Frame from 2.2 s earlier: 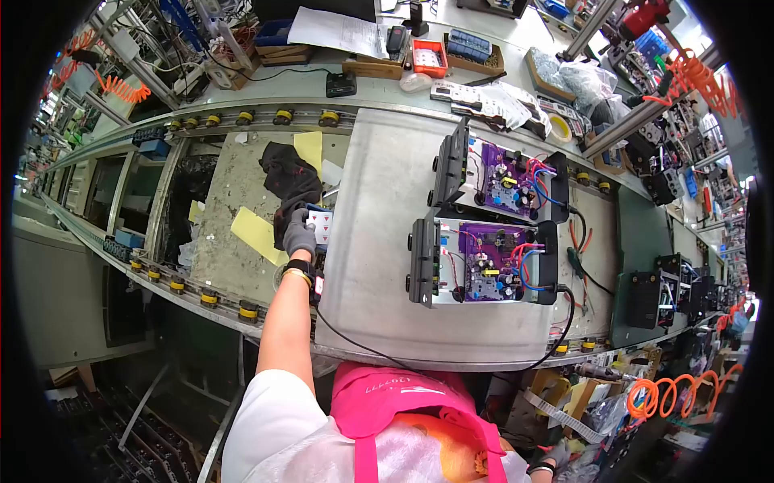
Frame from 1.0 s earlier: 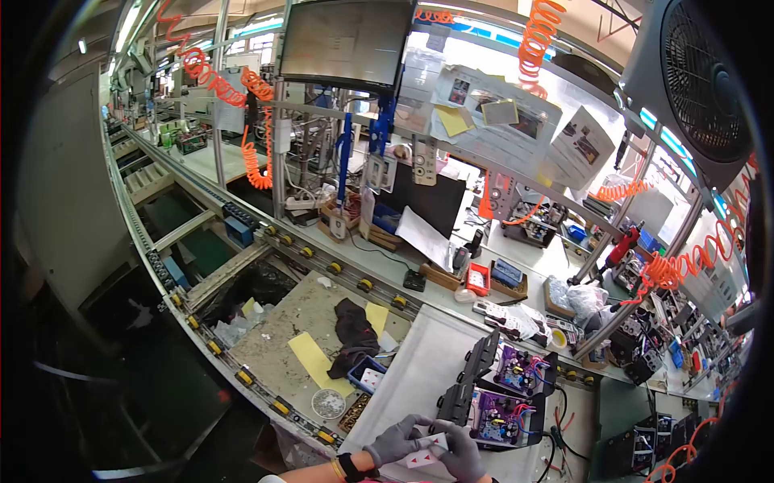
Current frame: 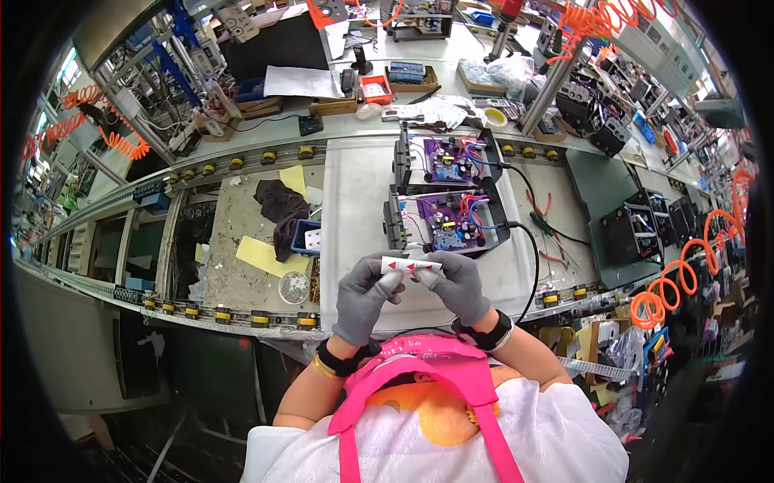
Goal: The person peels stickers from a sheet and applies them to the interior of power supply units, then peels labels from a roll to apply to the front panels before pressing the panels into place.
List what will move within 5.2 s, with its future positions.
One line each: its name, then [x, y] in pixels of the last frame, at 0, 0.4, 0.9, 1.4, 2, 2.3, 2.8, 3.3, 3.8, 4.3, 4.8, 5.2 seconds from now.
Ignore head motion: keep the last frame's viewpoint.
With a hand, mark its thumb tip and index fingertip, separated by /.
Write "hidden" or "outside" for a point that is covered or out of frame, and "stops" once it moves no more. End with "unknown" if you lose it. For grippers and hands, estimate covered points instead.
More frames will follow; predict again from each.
white sticker sheet with red triangles: [410, 266] [421, 266] [437, 267] [437, 265] [444, 266] [424, 267] [361, 278] [386, 270] [402, 263] [433, 267] [451, 299] [449, 302]
left hand: [396, 276]/[397, 268] [408, 273]/[407, 269] [423, 272]/[421, 269] [428, 268]/[427, 268] [440, 276]/[438, 270] [412, 266]/[412, 265] [348, 279]/[349, 280] [369, 270]/[370, 272] [390, 260]/[388, 261] [425, 273]/[425, 267] [450, 306]/[450, 297] [446, 307]/[438, 299]
right hand: [419, 275]/[415, 267] [439, 272]/[439, 263] [457, 278]/[458, 265] [468, 289]/[466, 273] [466, 277]/[462, 256] [450, 261]/[450, 244] [456, 196]/[458, 178] [456, 135]/[458, 135] [461, 134]/[463, 128] [446, 264]/[442, 251] [460, 303]/[466, 296] [458, 299]/[459, 295]

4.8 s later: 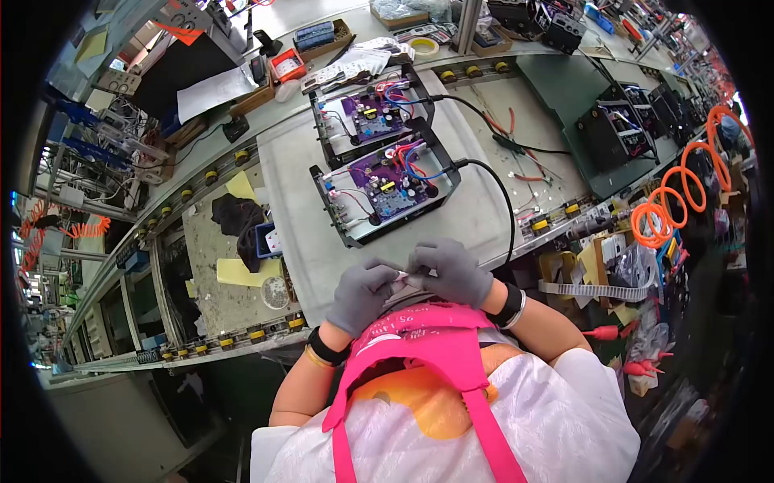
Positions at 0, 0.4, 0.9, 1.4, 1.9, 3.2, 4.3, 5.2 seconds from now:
white sticker sheet with red triangles: [400, 279] [409, 277] [374, 282] [404, 276] [454, 265] [490, 252] [476, 207] [288, 272]
left hand: [402, 286]/[399, 277] [402, 283]/[393, 277] [362, 292]/[359, 288] [386, 291]/[385, 287] [428, 278]/[425, 276] [458, 256]/[447, 260] [442, 226]/[437, 222] [280, 287]/[280, 285]
right hand: [412, 280]/[415, 271] [415, 271]/[414, 267] [418, 213]/[423, 211] [462, 181]/[474, 160] [467, 260]/[462, 241] [474, 250]/[465, 236] [460, 187]/[452, 167] [398, 149]/[402, 150]

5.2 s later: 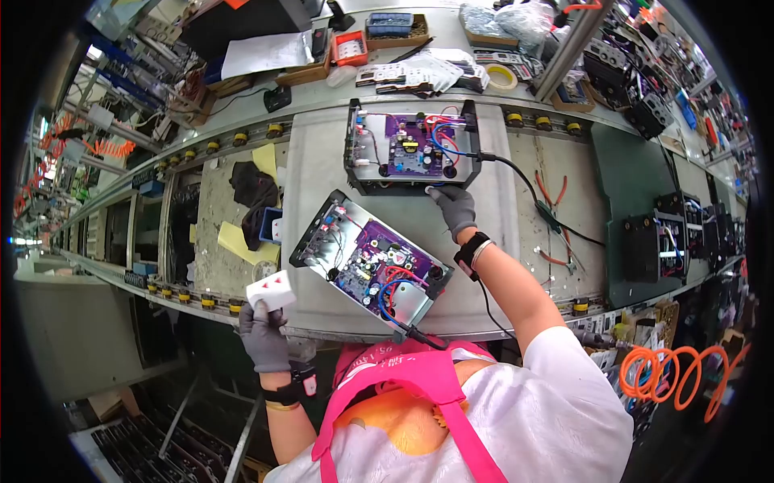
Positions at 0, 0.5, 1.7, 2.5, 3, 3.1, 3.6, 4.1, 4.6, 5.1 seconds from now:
white sticker sheet with red triangles: [271, 291] [245, 301] [263, 279] stops
open black power supply with purple board: [373, 262] [373, 262] [363, 272] [346, 236] stops
open black power supply with purple board: [411, 146] [414, 145] [434, 168] [431, 244] stops
long strip of barcode labels: [599, 341] [599, 341] [599, 341] [599, 341] [599, 341] [599, 341] [584, 409] [583, 470] [486, 421] [365, 357]
left hand: [259, 303]/[259, 300] [244, 313]/[242, 309] [319, 281]/[303, 263] [291, 189]/[298, 177] [309, 371]/[311, 327] [343, 418]/[346, 381] [369, 460]/[368, 440] [403, 462]/[409, 446] outside/[480, 473] [345, 482]/[367, 469]
right hand: [429, 192]/[433, 192] [440, 193]/[443, 207] [490, 199]/[488, 213] [408, 343]/[418, 334] [607, 425]/[606, 428] [614, 414]/[610, 418] [624, 397]/[628, 390] [643, 427]/[646, 424] outside [400, 476]/[380, 458]

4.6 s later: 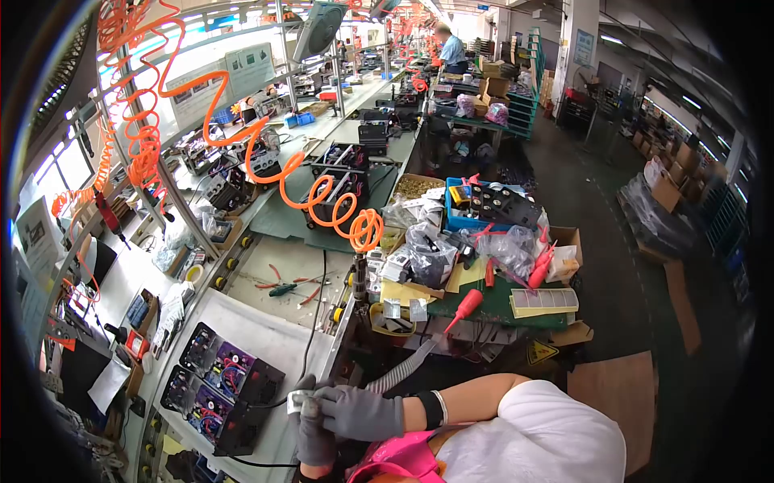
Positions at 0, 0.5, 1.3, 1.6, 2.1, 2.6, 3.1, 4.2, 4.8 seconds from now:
long strip of barcode labels: [393, 376] [298, 453] [294, 441] [302, 437] [292, 446] [306, 459] [295, 456] [279, 449] [277, 447]
left hand: [302, 403]/[316, 379] [230, 449]/[235, 435] [239, 476]/[217, 459] [290, 472]/[247, 455] [254, 473]/[229, 461] outside/[268, 470] [277, 476]/[258, 468] outside/[261, 481] outside/[260, 481]
right hand: [325, 422]/[310, 409] [322, 447]/[321, 460] [317, 451]/[316, 452] [264, 442]/[262, 449] [291, 473]/[292, 475] [284, 469]/[260, 450] [274, 472]/[263, 468] [230, 437]/[228, 435] [227, 435]/[226, 433]

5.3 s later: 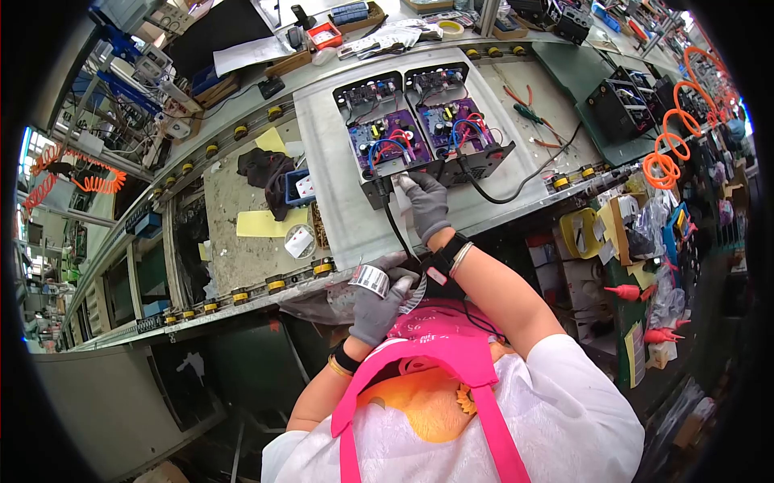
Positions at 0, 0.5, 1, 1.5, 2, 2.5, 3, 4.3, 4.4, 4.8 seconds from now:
long strip of barcode labels: [408, 227] [422, 231] [469, 232] [497, 234] [506, 234] [505, 234] [503, 227] [488, 222] stops
left hand: [406, 282]/[398, 257] [402, 260]/[385, 229] [466, 239]/[453, 206] [496, 240]/[490, 213] [505, 234]/[501, 218] [502, 228]/[501, 214] [497, 218]/[493, 209] [478, 250]/[469, 233] [478, 251]/[469, 234] [484, 252]/[479, 235]
right hand: [401, 177]/[400, 175] [424, 203]/[419, 202] [475, 227]/[465, 219] [504, 232]/[494, 233] [514, 228]/[504, 224] [510, 221]/[501, 218] [510, 211]/[500, 210] [481, 159]/[476, 161] [480, 159]/[474, 159] [489, 167]/[486, 173]

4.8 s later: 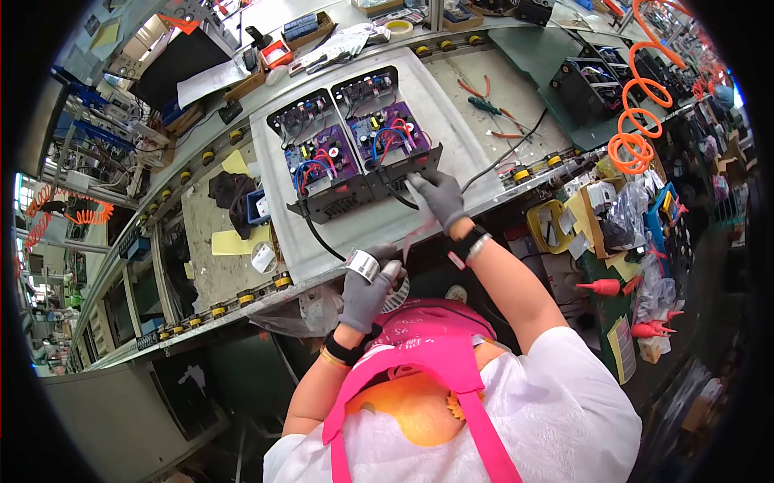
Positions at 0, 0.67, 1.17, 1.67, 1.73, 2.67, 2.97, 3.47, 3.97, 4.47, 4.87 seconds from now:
long strip of barcode labels: [411, 235] [521, 284] [623, 327] hidden hidden hidden hidden hidden hidden hidden hidden
narrow pink label strip: hidden hidden hidden hidden hidden hidden [429, 188] [414, 176] [408, 170] [392, 152] [390, 152]
left hand: [396, 266]/[394, 248] [515, 324]/[514, 310] [470, 236]/[469, 219] [258, 254]/[255, 246] [263, 244]/[256, 238] [322, 208]/[310, 192] [321, 202]/[309, 196] [322, 199]/[307, 195] [321, 199]/[307, 194] [319, 206]/[307, 193] [316, 210]/[306, 195]
right hand: [412, 174]/[415, 179] [530, 302]/[529, 294] [631, 325]/[635, 325] [632, 274]/[636, 275] [635, 278]/[638, 280] [551, 216]/[548, 203] [353, 195]/[344, 187] [339, 191]/[332, 183] [332, 192]/[335, 186] [326, 197]/[332, 192] [326, 197]/[332, 188]

